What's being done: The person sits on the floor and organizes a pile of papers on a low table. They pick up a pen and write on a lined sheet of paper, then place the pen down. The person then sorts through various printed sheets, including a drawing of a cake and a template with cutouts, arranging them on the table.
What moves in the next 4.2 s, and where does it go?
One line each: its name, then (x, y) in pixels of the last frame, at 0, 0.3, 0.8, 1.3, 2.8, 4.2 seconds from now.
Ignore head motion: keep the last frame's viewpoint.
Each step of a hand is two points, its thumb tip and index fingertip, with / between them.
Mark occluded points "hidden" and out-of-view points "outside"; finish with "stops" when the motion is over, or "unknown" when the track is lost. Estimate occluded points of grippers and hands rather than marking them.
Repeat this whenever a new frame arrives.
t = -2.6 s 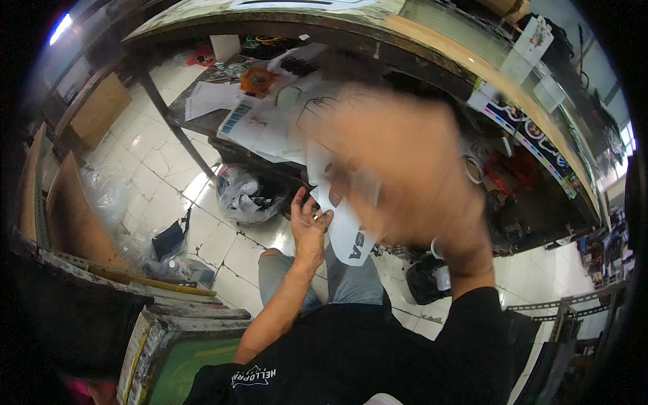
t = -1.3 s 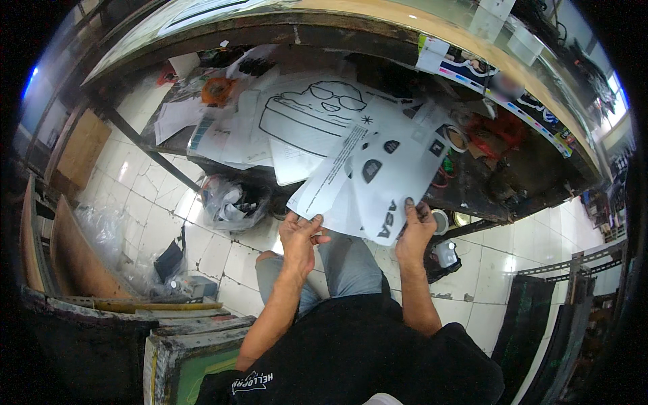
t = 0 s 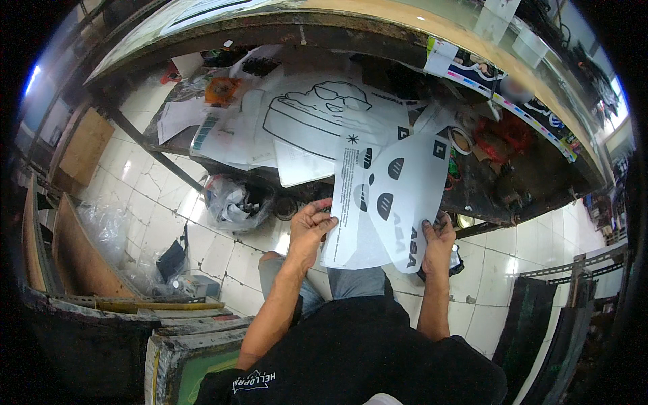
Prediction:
narrow translucent text strip with star: (346, 200) (345, 200) (336, 199) (334, 200) (309, 192) (327, 197)
wide white rounded text strip with star: (433, 117) (433, 117) (433, 117) (433, 117) (435, 122) (415, 186)
rounded film sheet with sunglass lenses: (409, 198) (405, 197) (394, 200) (396, 200) (391, 147) (391, 147)
rectangular film sheet with sunglass lenses: (373, 197) (371, 196) (374, 195) (382, 196) (374, 151) (374, 151)
left hand: (338, 220)/(334, 202) (347, 218)/(337, 200) (338, 215)/(331, 201) (337, 216)/(332, 203) (313, 204)/(301, 187) (327, 213)/(314, 194)
right hand: (423, 225)/(430, 210) (421, 223)/(427, 210) (416, 230)/(421, 209) (408, 229)/(414, 209) (444, 121)/(462, 109) (426, 220)/(433, 197)

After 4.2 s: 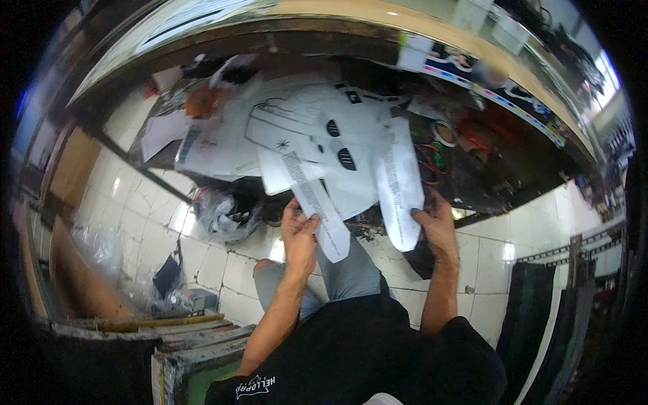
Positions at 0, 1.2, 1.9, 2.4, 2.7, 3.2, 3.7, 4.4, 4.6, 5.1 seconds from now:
narrow translucent text strip with star: (313, 200) (320, 206) (327, 218) (328, 211) stops
wide white rounded text strip with star: (399, 182) (358, 188) (343, 197) (356, 194) stops
left hand: (314, 217)/(299, 199) (327, 222)/(316, 205) (336, 231)/(326, 211) (336, 231)/(325, 213) (335, 231)/(325, 212) (335, 230)/(324, 211) (335, 230)/(325, 211) (334, 230)/(325, 211) stops
right hand: (414, 214)/(419, 190) (393, 220)/(392, 199) (379, 224)/(379, 206) (389, 221)/(390, 202) stops

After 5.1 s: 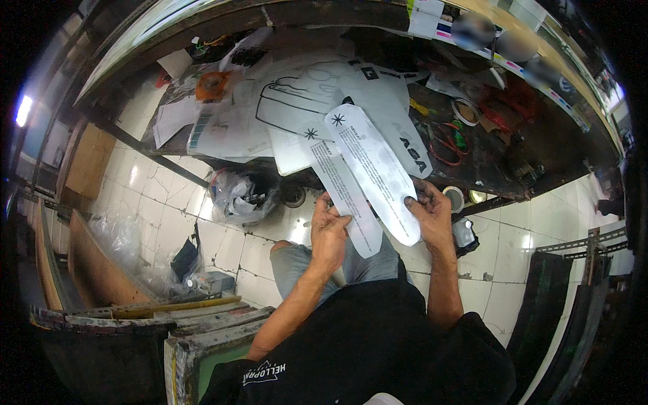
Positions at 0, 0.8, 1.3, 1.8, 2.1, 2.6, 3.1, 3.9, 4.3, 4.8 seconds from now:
narrow translucent text strip with star: (343, 191) (341, 192) (342, 193) (338, 192) (341, 190) (336, 191) (334, 191) (333, 187) stops
wide white rounded text strip with star: (375, 171) (376, 168) (470, 104) (498, 101) (458, 94) (488, 97) hidden hidden hidden hidden
left hand: (349, 218)/(340, 192) (349, 211)/(336, 191) (345, 210)/(331, 189) (342, 209)/(329, 188) (343, 209)/(332, 187) (341, 207)/(329, 188) (337, 207)/(326, 188) (335, 198)/(322, 178) (333, 201)/(320, 180) (333, 205)/(320, 185)
right hand: (408, 200)/(409, 181) (411, 198)/(413, 178) (485, 128)/(491, 118) (510, 96)/(521, 86) (476, 120)/(484, 107) (500, 85)/(515, 77) (503, 81)/(518, 69) (502, 88)/(513, 81) (491, 84)/(501, 78) (438, 71)/(435, 59)

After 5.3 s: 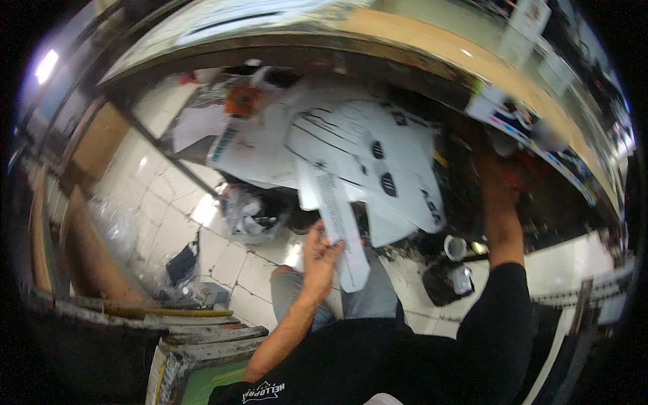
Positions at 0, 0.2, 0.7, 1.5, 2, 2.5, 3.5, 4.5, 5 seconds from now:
narrow translucent text strip with star: (340, 224) (341, 223) (347, 223) (349, 225) (335, 223) (346, 216) (418, 164) (406, 191) (411, 189)
wide white rounded text strip with star: hidden hidden (465, 142) (284, 53) hidden hidden hidden hidden hidden
rounded film sheet with sunglass lenses: (407, 174) (407, 174) (407, 174) (407, 174) (407, 174) (407, 174) (407, 174) (397, 190) (392, 193)
sheet with cartoon cake drawing: (334, 142) (334, 142) (334, 142) (334, 142) (334, 142) (334, 142) (334, 142) (330, 151) (328, 158)
left hand: (345, 244)/(333, 220) (347, 241)/(337, 219) (350, 241)/(334, 214) (351, 243)/(337, 216) (341, 241)/(326, 213) (355, 232)/(335, 204) (382, 226)/(369, 204) (382, 222)/(376, 205) (384, 225)/(378, 207)
right hand: (458, 117)/(458, 103) (465, 117)/(466, 102) (486, 151)/(483, 136) outside outside (364, 219)/(376, 197) (415, 163)/(434, 147) (403, 198)/(423, 169) (402, 205)/(423, 174)

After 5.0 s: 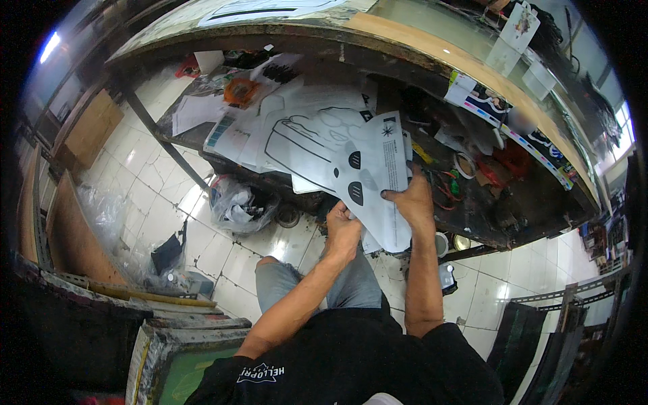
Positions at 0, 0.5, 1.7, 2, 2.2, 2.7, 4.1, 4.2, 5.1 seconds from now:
narrow translucent text strip with star: (395, 180) (413, 192) (428, 216) (425, 220) (425, 225) (468, 218) (468, 211) (468, 209) (435, 219)
rounded film sheet with sunglass lenses: (378, 182) (387, 198) (401, 215) (399, 217) (403, 224) (445, 212) (457, 201) (454, 201) (408, 216)
rectangular film sheet with sunglass lenses: (367, 176) (360, 178) (374, 191) (377, 196) (381, 202) (415, 189) (444, 161) (442, 159) (385, 177)
sheet with cartoon cake drawing: (318, 149) (315, 158) (318, 172) (318, 170) (317, 168) (319, 171) (324, 176) stops
left hand: (369, 213)/(363, 196) (359, 217)/(355, 204) (337, 224)/(327, 206) (330, 224)/(320, 205) (324, 222)/(314, 203) (315, 223)/(306, 204) (319, 225)/(316, 216) (323, 227)/(320, 216) (338, 228)/(338, 218)
right hand: (386, 194)/(407, 167) (406, 211)/(424, 197) (422, 230)/(428, 222) (418, 232)/(427, 222) (422, 235)/(429, 224) (454, 231)/(459, 221) (458, 226)/(461, 216) (456, 225)/(459, 215) (424, 232)/(430, 221)

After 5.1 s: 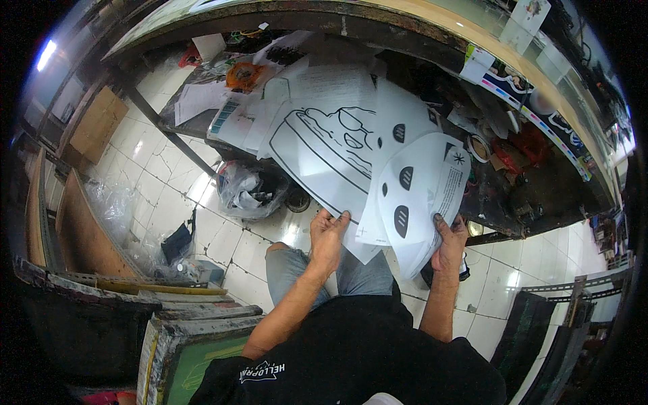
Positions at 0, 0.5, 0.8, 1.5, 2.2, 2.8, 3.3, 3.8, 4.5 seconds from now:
narrow translucent text strip with star: (449, 205) (470, 203) (482, 204) (473, 202) (449, 186) (455, 168) (479, 174) (468, 188) (424, 174)
rounded film sheet with sunglass lenses: (421, 201) (453, 199) (468, 198) (453, 196) (418, 190) (426, 169) (447, 172) (436, 190) (393, 180)
rectangular film sheet with sunglass lenses: (397, 160) (424, 160) (449, 157) (427, 155) (388, 155) (350, 182) (348, 179) stops
right hand: (437, 218)/(443, 206) (460, 217)/(466, 207) (469, 219)/(473, 208) (462, 215)/(467, 204) (441, 203)/(446, 189) (454, 180)/(457, 173) (472, 183)/(478, 170) (462, 199)/(466, 189) (425, 185)/(429, 173)

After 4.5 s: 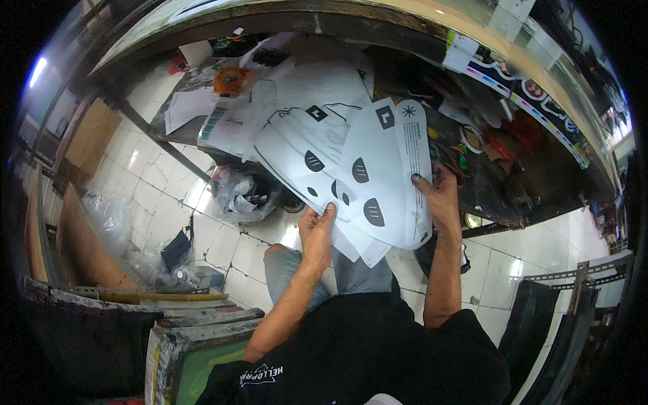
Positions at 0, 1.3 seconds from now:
narrow translucent text strip with star: (416, 168) (371, 182)
rounded film sheet with sunglass lenses: (385, 176) (359, 187)
right hand: (417, 179)/(421, 167) (425, 211)/(447, 190)

